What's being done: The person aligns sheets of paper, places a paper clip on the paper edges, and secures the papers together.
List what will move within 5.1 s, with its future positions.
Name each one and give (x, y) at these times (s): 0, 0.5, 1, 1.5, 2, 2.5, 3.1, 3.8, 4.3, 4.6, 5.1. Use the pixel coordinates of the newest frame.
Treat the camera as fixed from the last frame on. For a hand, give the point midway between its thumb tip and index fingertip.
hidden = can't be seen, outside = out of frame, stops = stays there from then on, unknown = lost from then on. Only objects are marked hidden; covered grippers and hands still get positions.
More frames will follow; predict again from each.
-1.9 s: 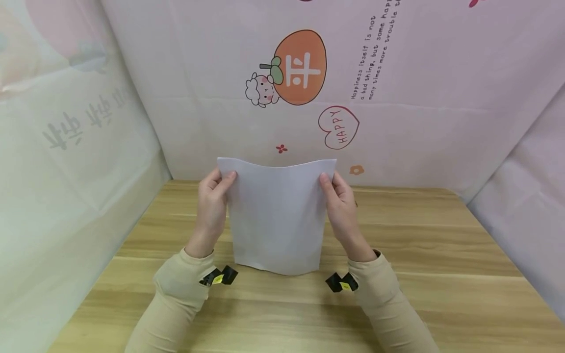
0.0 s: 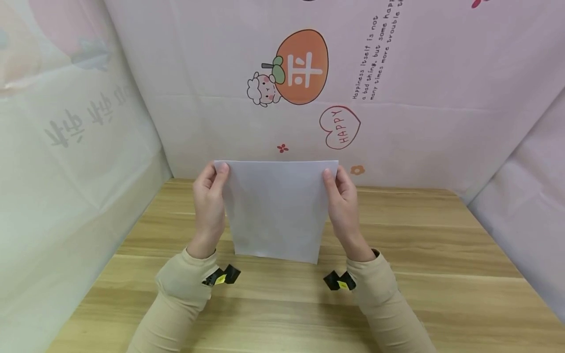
left hand: (234, 168) (234, 168) (235, 167) (237, 177) (241, 179) (243, 181) (243, 180) (233, 173) (230, 166) stops
right hand: (329, 169) (330, 169) (328, 171) (323, 176) (324, 170) (319, 179) (316, 188) (314, 185) (315, 185) (317, 185) (325, 195)

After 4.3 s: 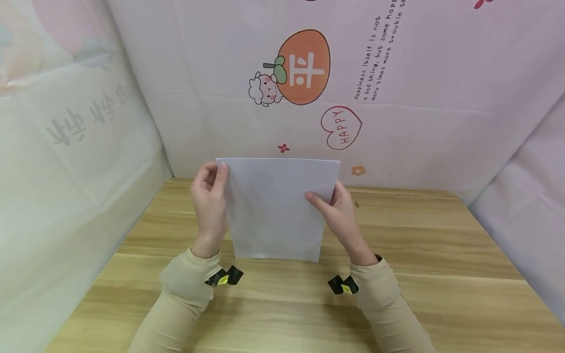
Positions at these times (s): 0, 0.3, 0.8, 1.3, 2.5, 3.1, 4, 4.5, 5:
right hand: (316, 185) (319, 186) (326, 196) (333, 206) (332, 219) (342, 213) (351, 208) (354, 204) (357, 203)

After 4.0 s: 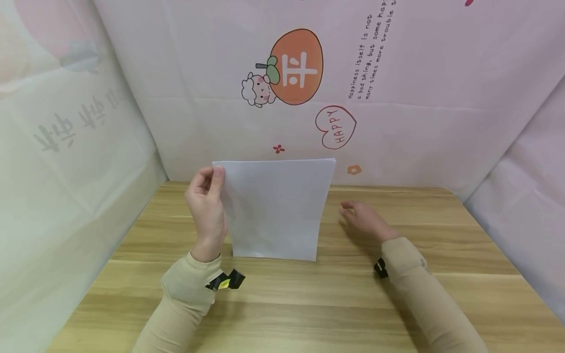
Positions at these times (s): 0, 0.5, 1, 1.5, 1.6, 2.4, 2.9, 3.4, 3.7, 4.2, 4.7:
right hand: (347, 207) (351, 203) (353, 202) (354, 207) (354, 205) (357, 204) stops

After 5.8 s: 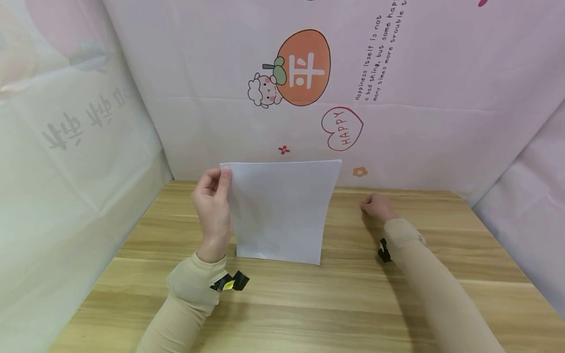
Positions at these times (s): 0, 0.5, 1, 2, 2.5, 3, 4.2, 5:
small red paper clip: (361, 206) (363, 207) (361, 205) (360, 203) (359, 201) (361, 201) (359, 194) (350, 193)
right hand: (368, 207) (370, 205) (368, 202) (367, 198) (367, 196) (370, 196) (367, 189) (358, 187)

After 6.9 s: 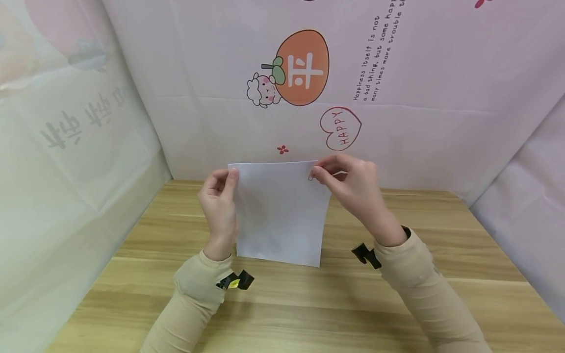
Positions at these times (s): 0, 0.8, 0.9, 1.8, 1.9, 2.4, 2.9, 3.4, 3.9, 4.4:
small red paper clip: (312, 176) (301, 164) (299, 162) (289, 156) (287, 156) (278, 156) (273, 157) (269, 158) (265, 160) (263, 160)
right hand: (319, 171) (308, 156) (307, 154) (297, 148) (295, 148) (286, 148) (281, 149) (277, 152) (272, 153) (271, 154)

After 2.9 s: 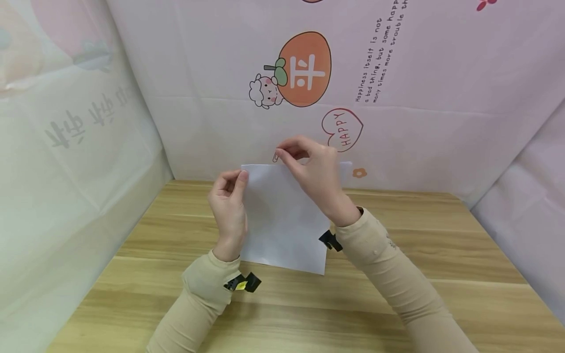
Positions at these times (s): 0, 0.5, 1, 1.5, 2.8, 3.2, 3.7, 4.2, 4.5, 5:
small red paper clip: (275, 158) (271, 159) (267, 160) (265, 161) (264, 163) stops
right hand: (283, 149) (279, 152) (275, 154) (273, 154) (270, 157) (270, 158) stops

